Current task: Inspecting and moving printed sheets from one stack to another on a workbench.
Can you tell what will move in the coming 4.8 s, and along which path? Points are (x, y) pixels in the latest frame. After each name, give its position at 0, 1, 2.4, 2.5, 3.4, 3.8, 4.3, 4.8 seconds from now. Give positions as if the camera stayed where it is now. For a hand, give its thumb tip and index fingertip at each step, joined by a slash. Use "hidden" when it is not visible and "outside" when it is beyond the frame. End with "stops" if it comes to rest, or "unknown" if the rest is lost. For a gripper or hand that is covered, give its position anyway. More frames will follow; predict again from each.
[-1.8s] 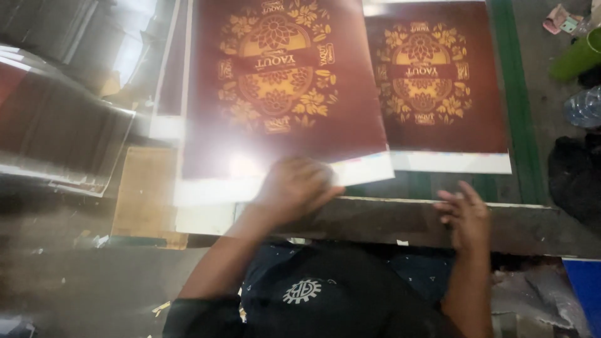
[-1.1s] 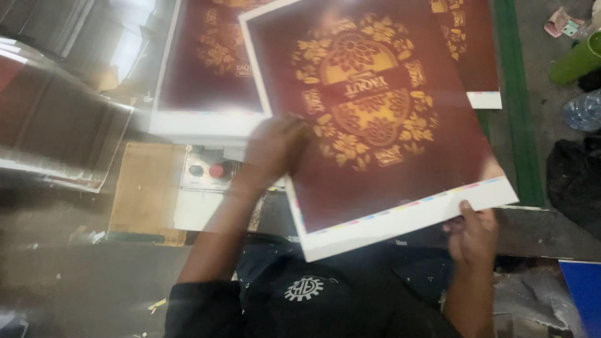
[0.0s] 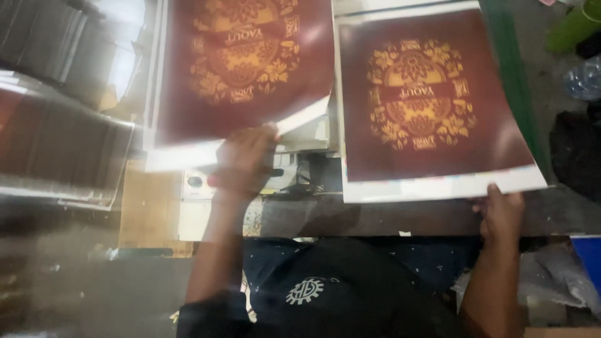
maroon and gold printed sheet: (417, 94) (427, 1) hidden hidden hidden hidden hidden hidden
maroon and gold printed sheet: (244, 39) (333, 65) (430, 68) outside outside outside outside hidden
maroon and gold printed sheet: hidden (206, 18) (251, 45) (254, 49) (388, 81) (431, 103) (426, 97) (420, 1)
maroon and gold printed sheet: hidden hidden hidden hidden (240, 21) (240, 21) (241, 18) (273, 56)
left hand: (273, 136)/(273, 129) (315, 165)/(309, 164) (278, 144)/(279, 134) (281, 148)/(280, 141) (281, 131)/(277, 115) (278, 138)/(268, 109) (253, 111)/(255, 112) (324, 169)/(318, 165)
right hand: (490, 186)/(495, 176) (412, 175)/(408, 170) (475, 157)/(474, 151) (471, 168)/(480, 160) (473, 190)/(475, 177) (502, 214)/(510, 199) (478, 188)/(484, 180) (444, 169)/(446, 158)

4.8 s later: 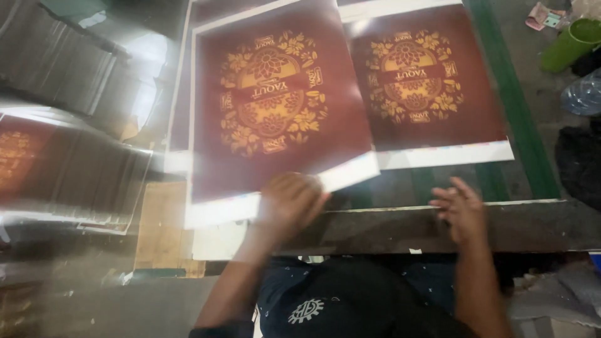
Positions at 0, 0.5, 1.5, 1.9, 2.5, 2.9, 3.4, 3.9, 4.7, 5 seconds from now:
maroon and gold printed sheet: (272, 91) (322, 105) (422, 132) (414, 92) (404, 50) (404, 50) (404, 50) hidden hidden hidden
maroon and gold printed sheet: hidden (215, 49) (245, 55) (256, 79) (310, 102) (397, 107) (437, 141) (422, 106) (413, 51) hidden
maroon and gold printed sheet: hidden hidden hidden hidden (201, 75) (201, 75) (248, 62) (257, 75) (314, 104) (383, 103)
left hand: (324, 192)/(317, 188) (361, 206)/(355, 191) (260, 135)/(262, 133) (289, 167)/(286, 164) (397, 227)/(385, 213) (301, 161)/(293, 134) (282, 144)/(280, 139) (291, 160)/(291, 153) (387, 224)/(378, 207) (310, 160)/(306, 142)
right hand: (452, 191)/(454, 180) (431, 195)/(429, 185) (506, 227)/(511, 218) (490, 179)/(493, 171) (419, 198)/(411, 194) (502, 212)/(504, 201) (527, 243)/(533, 232) (501, 189)/(507, 178) (424, 204)/(418, 197) (491, 211)/(493, 200)

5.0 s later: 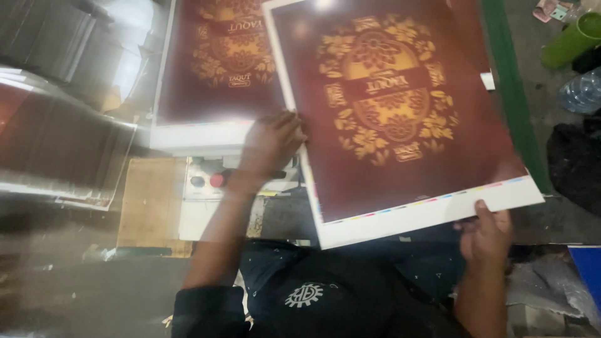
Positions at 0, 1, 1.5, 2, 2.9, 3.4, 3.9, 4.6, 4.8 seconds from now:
maroon and gold printed sheet: (387, 87) (419, 99) (417, 58) (417, 58) (417, 58) hidden hidden hidden hidden
maroon and gold printed sheet: (239, 28) (251, 51) (280, 73) (381, 102) (435, 132) (422, 81) (418, 13) stops
maroon and gold printed sheet: hidden hidden hidden (254, 36) (248, 32) (264, 59) (312, 85) (430, 110) (442, 131)
maroon and gold printed sheet: hidden hidden hidden hidden hidden hidden (193, 61) (193, 61) (249, 33)
left hand: (305, 143)/(302, 124) (294, 144)/(293, 139) (367, 193)/(354, 187) (349, 166)/(349, 159) (275, 117)/(274, 116) (305, 153)/(303, 148) (402, 217)/(390, 205) (297, 146)/(285, 117) (295, 144)/(287, 131)
right hand: (479, 202)/(482, 191) (485, 186)/(485, 178) (422, 195)/(418, 181) (482, 222)/(481, 213) (516, 237)/(517, 226) (493, 176)/(494, 169) (404, 206)/(386, 219) (519, 224)/(523, 211) (527, 238)/(528, 234)

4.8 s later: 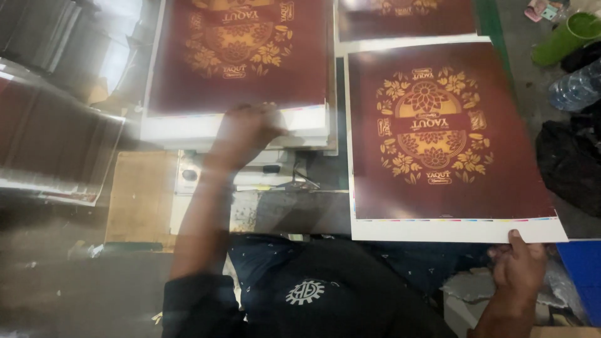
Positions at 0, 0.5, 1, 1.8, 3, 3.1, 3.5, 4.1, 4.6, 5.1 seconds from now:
maroon and gold printed sheet: (433, 125) (417, 110) (412, 59) hidden hidden hidden hidden hidden hidden hidden
maroon and gold printed sheet: (239, 19) (247, 37) (267, 58) (400, 83) (412, 81) (412, 70) (444, 16) (444, 16) (444, 16) hidden
maroon and gold printed sheet: hidden hidden hidden (240, 23) (240, 24) (242, 22) (257, 41) (382, 79) (428, 124) (415, 76)
left hand: (286, 136)/(279, 122) (276, 141)/(277, 129) (318, 166)/(309, 165) (306, 146)/(289, 112) (282, 125)/(281, 123) (280, 122)/(281, 120) (317, 157)/(318, 151) (296, 146)/(294, 139) (277, 140)/(266, 126) (260, 119)/(261, 120)
right hand: (513, 232)/(514, 228) (488, 203)/(493, 193) (452, 178)/(457, 167) (484, 200)/(486, 190) (475, 156)/(475, 150) (475, 137)/(474, 131) (414, 169)/(412, 156) (475, 191)/(476, 182) (505, 223)/(510, 213) (480, 151)/(481, 143)

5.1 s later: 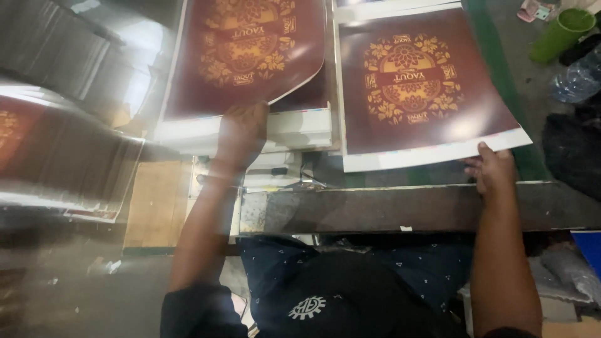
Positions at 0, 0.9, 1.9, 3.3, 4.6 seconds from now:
maroon and gold printed sheet: (409, 78) (432, 9) (432, 9) hidden hidden
maroon and gold printed sheet: (249, 34) (292, 47) (423, 109) outside hidden
maroon and gold printed sheet: hidden (207, 50) (207, 50) (325, 50) (408, 56)
maroon and gold printed sheet: hidden hidden hidden (212, 44) (250, 44)
left hand: (262, 115)/(263, 116) (335, 150)/(336, 143) (290, 139)/(276, 118) (372, 176)/(369, 162) (274, 152)/(271, 131)
right hand: (480, 145)/(480, 137) (372, 179)/(364, 157) (495, 200)/(497, 189) (380, 174)/(371, 163) (471, 121)/(467, 116)

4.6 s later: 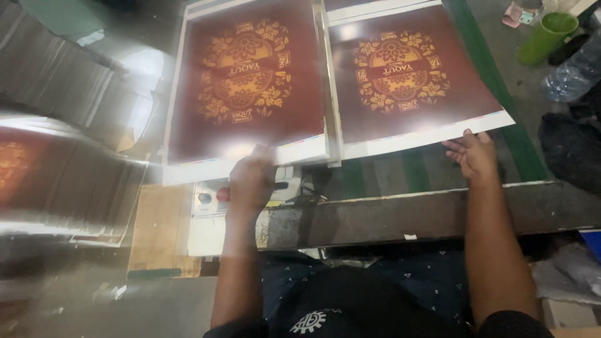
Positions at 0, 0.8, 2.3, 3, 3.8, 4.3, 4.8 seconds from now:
maroon and gold printed sheet: (399, 70) (419, 17) hidden hidden hidden hidden hidden
maroon and gold printed sheet: (244, 71) (334, 83) (394, 67) (394, 67) (394, 67) hidden hidden
maroon and gold printed sheet: hidden (222, 62) (244, 60) (324, 73) (417, 115) (399, 71) (410, 38)
maroon and gold printed sheet: hidden hidden hidden (220, 63) (245, 64) (242, 66) (311, 80)
left hand: (273, 171)/(270, 150) (375, 203)/(373, 183) (270, 138)/(271, 135) (368, 184)/(361, 165) (276, 151)/(264, 139) (262, 138)/(259, 141) (374, 189)/(374, 172)
right hand: (466, 129)/(462, 124) (411, 181)/(410, 173) (451, 166)/(458, 155) (414, 169)/(416, 154) (499, 200)/(504, 188) (472, 143)/(474, 135) (395, 176)/(382, 175)

